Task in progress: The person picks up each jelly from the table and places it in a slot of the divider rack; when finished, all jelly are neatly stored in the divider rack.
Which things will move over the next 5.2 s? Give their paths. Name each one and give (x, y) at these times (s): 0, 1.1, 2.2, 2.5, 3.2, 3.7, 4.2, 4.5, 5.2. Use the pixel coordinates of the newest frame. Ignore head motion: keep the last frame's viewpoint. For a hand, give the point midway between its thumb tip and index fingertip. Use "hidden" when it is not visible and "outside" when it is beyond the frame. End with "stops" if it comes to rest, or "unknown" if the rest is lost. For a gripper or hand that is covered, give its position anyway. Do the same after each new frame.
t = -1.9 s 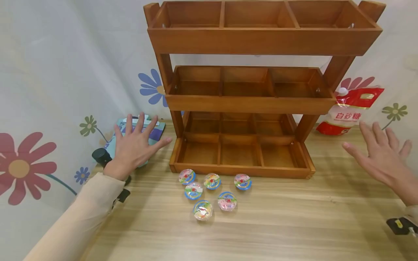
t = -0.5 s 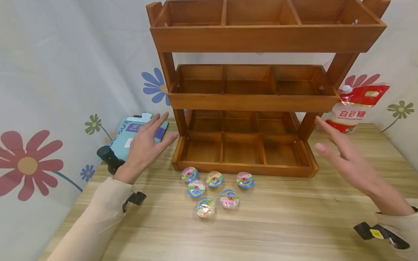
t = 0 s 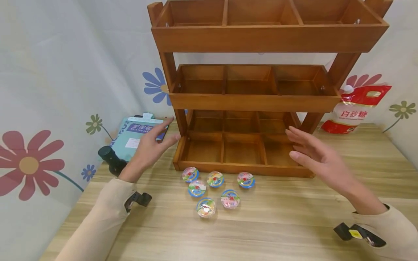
pink jelly cup with blue-rimmed lid: (246, 180) (246, 180) (244, 181) (244, 182) (235, 162) (222, 151) (211, 145) (205, 144) (197, 142)
left hand: (173, 127) (175, 136) (178, 142) stops
right hand: (283, 142) (250, 166) (238, 180) (236, 182) (228, 164) (215, 153) (204, 147) (200, 145) (191, 142)

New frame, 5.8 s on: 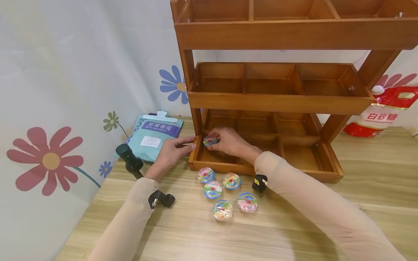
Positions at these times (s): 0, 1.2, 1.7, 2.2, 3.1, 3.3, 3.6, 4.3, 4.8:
right hand: (204, 142) (213, 142) (221, 156) (231, 175) (238, 196) (238, 198) (239, 200) stops

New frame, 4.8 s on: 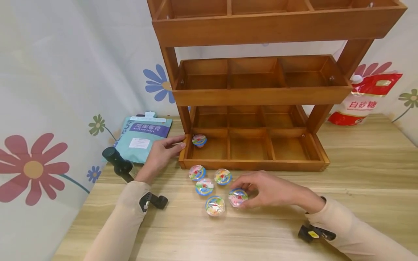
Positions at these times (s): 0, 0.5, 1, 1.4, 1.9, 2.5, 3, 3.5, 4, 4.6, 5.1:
pink jelly cup with blue-rimmed lid: (238, 198) (235, 189) (222, 170) (211, 158) (204, 147) (201, 144) (200, 150) stops
right hand: (230, 196) (228, 188) (215, 170) (207, 158) (198, 147) (195, 144) (194, 148) (195, 149) stops

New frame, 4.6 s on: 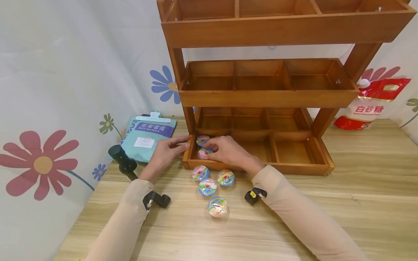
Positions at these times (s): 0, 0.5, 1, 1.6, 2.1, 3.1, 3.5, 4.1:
right hand: (200, 152) (200, 151) (208, 147) (216, 155) (220, 165) (218, 177) stops

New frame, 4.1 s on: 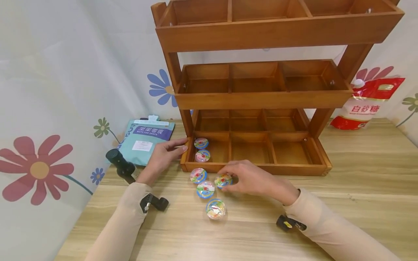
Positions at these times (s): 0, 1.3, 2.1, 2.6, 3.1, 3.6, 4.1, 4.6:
orange jelly cup with blue-rimmed lid: (223, 181) (234, 147) (238, 139) (238, 140) (239, 142) stops
right hand: (216, 181) (226, 148) (229, 137) (231, 139) stops

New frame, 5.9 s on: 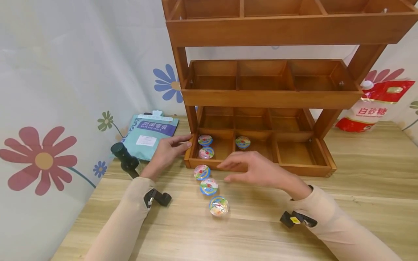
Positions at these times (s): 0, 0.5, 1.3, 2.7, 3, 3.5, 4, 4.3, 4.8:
yellow jelly cup with blue-rimmed lid: (219, 207) (219, 207) (218, 206) (218, 206) (218, 205) (221, 197) (228, 179) (234, 169) (240, 159)
right hand: (217, 174) (214, 188) (213, 204) (211, 206) (212, 205) (215, 196) (223, 180) (228, 169) (234, 160)

